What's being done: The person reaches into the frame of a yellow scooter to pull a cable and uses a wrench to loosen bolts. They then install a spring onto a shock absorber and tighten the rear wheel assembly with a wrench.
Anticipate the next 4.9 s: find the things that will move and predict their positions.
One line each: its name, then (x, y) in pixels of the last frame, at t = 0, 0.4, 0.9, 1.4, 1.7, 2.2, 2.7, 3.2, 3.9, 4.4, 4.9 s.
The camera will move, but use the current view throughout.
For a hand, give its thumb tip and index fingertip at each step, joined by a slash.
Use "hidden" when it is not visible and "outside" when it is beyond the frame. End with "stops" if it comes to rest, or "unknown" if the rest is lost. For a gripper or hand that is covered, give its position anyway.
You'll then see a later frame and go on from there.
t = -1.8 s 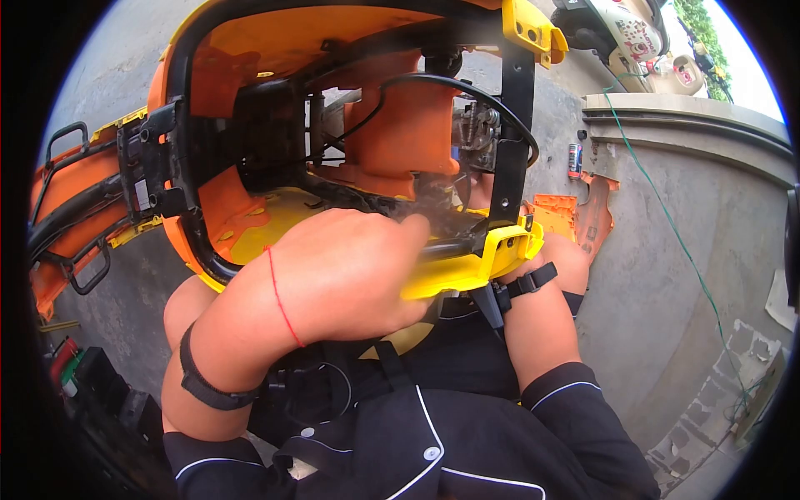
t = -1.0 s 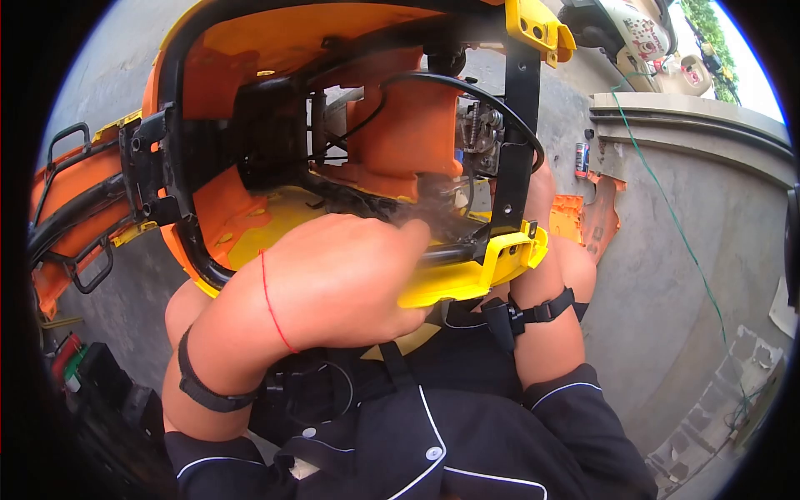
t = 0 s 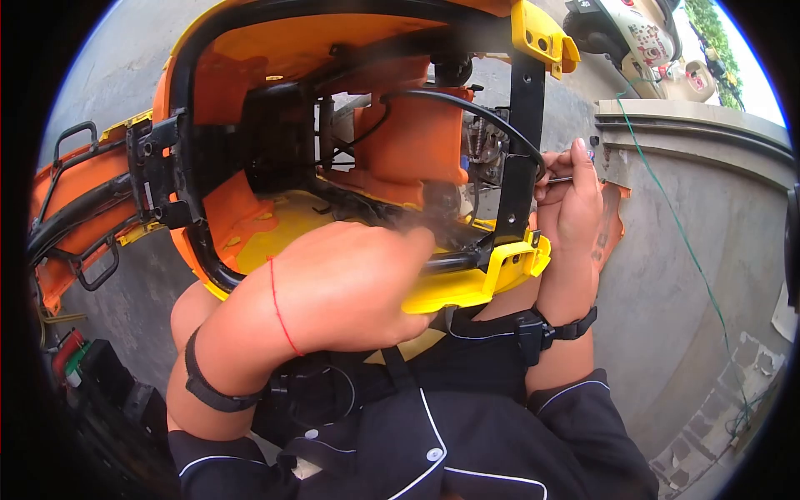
metal wrench: (559, 180) hidden hidden hidden (469, 190) hidden hidden hidden hidden hidden (560, 183)
right hand: (577, 144)/(552, 159) (545, 142)/(532, 150) (530, 140)/(517, 143) (511, 145)/(494, 136) (538, 138)/(518, 137) (546, 141)/(528, 151) (552, 143)/(542, 153) (531, 146)/(512, 135) (535, 142)/(515, 131) (547, 147)/(528, 145) (575, 157)/(558, 151)

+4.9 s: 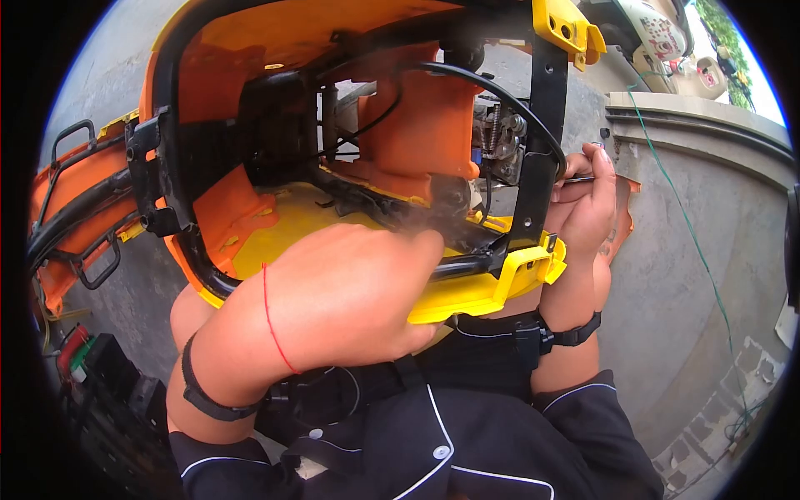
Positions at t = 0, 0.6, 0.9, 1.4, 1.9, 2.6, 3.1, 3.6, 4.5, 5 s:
metal wrench: (576, 180) hidden hidden hidden (480, 181) (574, 170) hidden hidden (565, 179) (556, 176)
yellow scooter side panel: (455, 297) (456, 296) (456, 295) (457, 296) (454, 296) (453, 296) (451, 295) (455, 296) (477, 288) (452, 285)
left hand: (427, 323)/(406, 272) (424, 320)/(402, 270) (422, 319)/(401, 271) (422, 321)/(401, 270) (422, 319)/(402, 271) (423, 323)/(406, 269) (422, 320)/(410, 268) (420, 317)/(408, 263) (454, 295)/(406, 260) (419, 283)/(380, 254)
right hand: (592, 154)/(574, 146) (550, 141)/(530, 129) (540, 140)/(519, 131) (538, 140)/(510, 131) (559, 131)/(531, 122) (586, 146)/(565, 151) (552, 137)/(533, 136) (546, 142)/(529, 142) (590, 161)/(546, 154) (606, 163)/(593, 160)

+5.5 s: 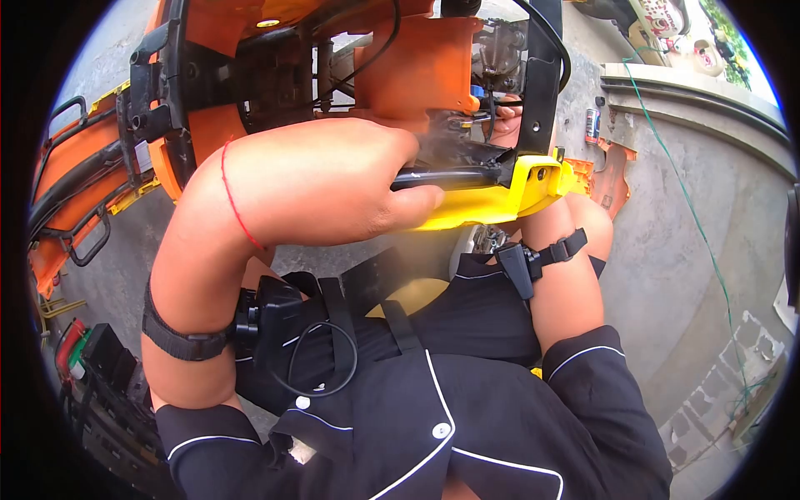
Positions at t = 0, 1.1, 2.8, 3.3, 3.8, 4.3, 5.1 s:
metal wrench: (505, 104) (574, 116) hidden hidden (544, 111) hidden hidden
left hand: (431, 202)/(386, 180) (425, 206)/(374, 186) (427, 207)/(376, 189) (427, 206)/(374, 189) stops
right hand: (524, 95)/(502, 89) (587, 95)/(581, 106) (540, 79)/(540, 92) (566, 71)/(553, 87) (588, 91)/(579, 93) (511, 99)/(507, 97) (518, 77)/(506, 75)

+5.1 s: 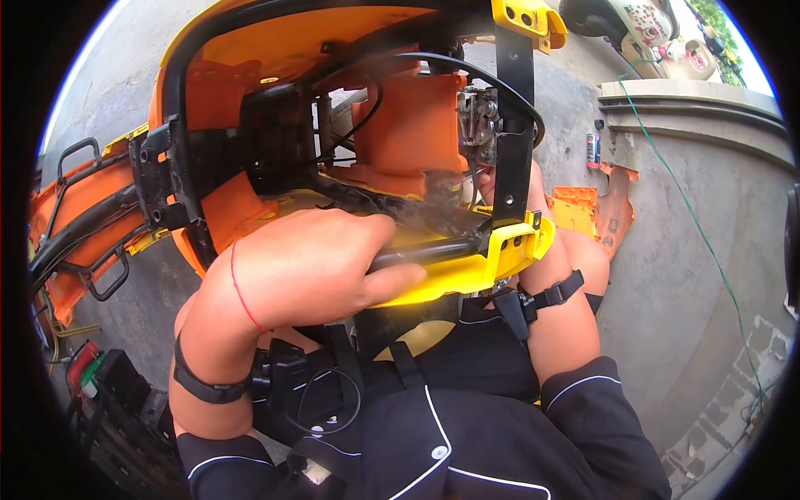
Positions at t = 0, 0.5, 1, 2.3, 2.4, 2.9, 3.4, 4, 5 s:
metal wrench: hidden (539, 176) (545, 163) hidden hidden hidden (469, 173) (546, 170) hidden
left hand: (411, 276)/(363, 261) (416, 279)/(363, 260) (413, 282)/(357, 265) (406, 271)/(357, 263) (406, 270)/(358, 265) (408, 278)/(354, 267) (412, 277)/(360, 263) (412, 287)/(355, 262) (404, 281)/(393, 243)
right hand: (502, 131)/(490, 130) (549, 170)/(544, 166) (558, 146)/(548, 141) (576, 150)/(571, 139) (543, 148)/(539, 141) (522, 140)/(495, 117) (524, 142)/(503, 129) (587, 155)/(584, 151) (533, 181)/(518, 176)

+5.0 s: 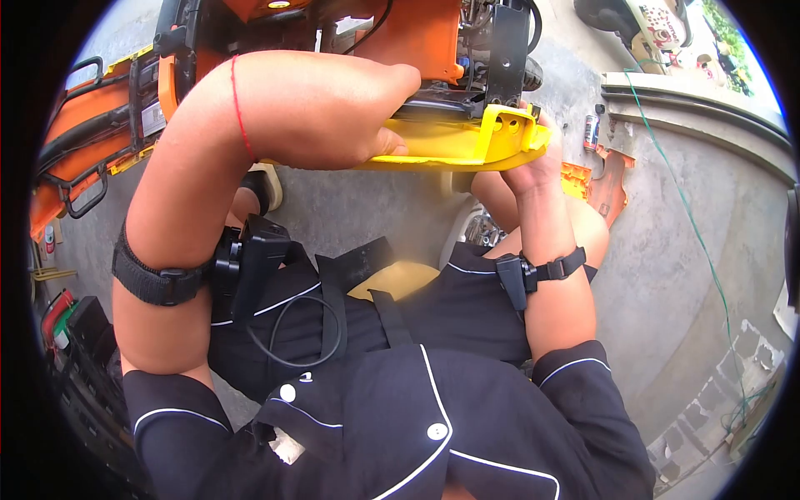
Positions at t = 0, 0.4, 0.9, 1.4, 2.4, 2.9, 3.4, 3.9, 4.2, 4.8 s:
yellow scooter side panel: (430, 145) (426, 144) (425, 143) (418, 148) (338, 154) (326, 151) (329, 149) (338, 150) (333, 145) (341, 145)
left hand: (383, 146)/(377, 107) (375, 145)/(374, 107) (375, 144)/(370, 107) (373, 149)/(379, 106) (405, 245)/(414, 178) (393, 236)/(406, 171) (396, 231)/(409, 165) (397, 227)/(417, 164) (391, 229)/(414, 163) (403, 224)/(426, 158)
right hand: (529, 104)/(514, 94) (530, 98)/(519, 83) (564, 82)/(550, 87) (534, 121)/(526, 100) (519, 132)/(513, 129) (530, 133)/(516, 123) (514, 129)/(490, 109) (498, 128)/(485, 100) (520, 127)/(496, 97) (529, 88)/(525, 89)

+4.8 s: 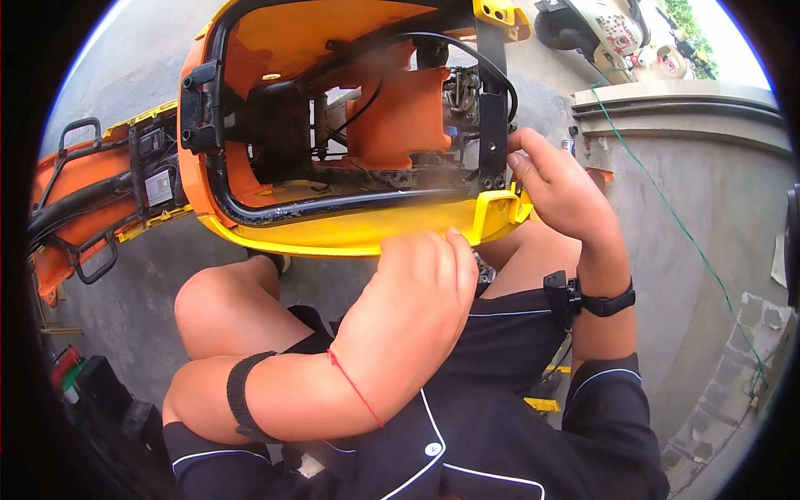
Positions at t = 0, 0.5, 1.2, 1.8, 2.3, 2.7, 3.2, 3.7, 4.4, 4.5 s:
yellow scooter side panel: (372, 232) (386, 230) (388, 227) (371, 227) (366, 230) (378, 221) (373, 220) (369, 225) (389, 227) (388, 226)
left hand: (430, 290)/(443, 238) (431, 289)/(442, 241) (434, 286)/(443, 237) (422, 294)/(437, 243) (431, 297)/(438, 270) (432, 289)/(443, 268) (431, 274)/(446, 254) (431, 265)/(440, 248) (432, 271)/(442, 239) (429, 268)/(439, 237)
right hand: (513, 158)/(509, 157) (510, 151)/(504, 156) (474, 153)/(467, 159) (471, 170)/(466, 164) (496, 162)/(505, 170) (489, 140)/(494, 146) (479, 138)/(482, 140) (529, 128)/(530, 151) (522, 131)/(524, 146) (517, 132)/(522, 146)

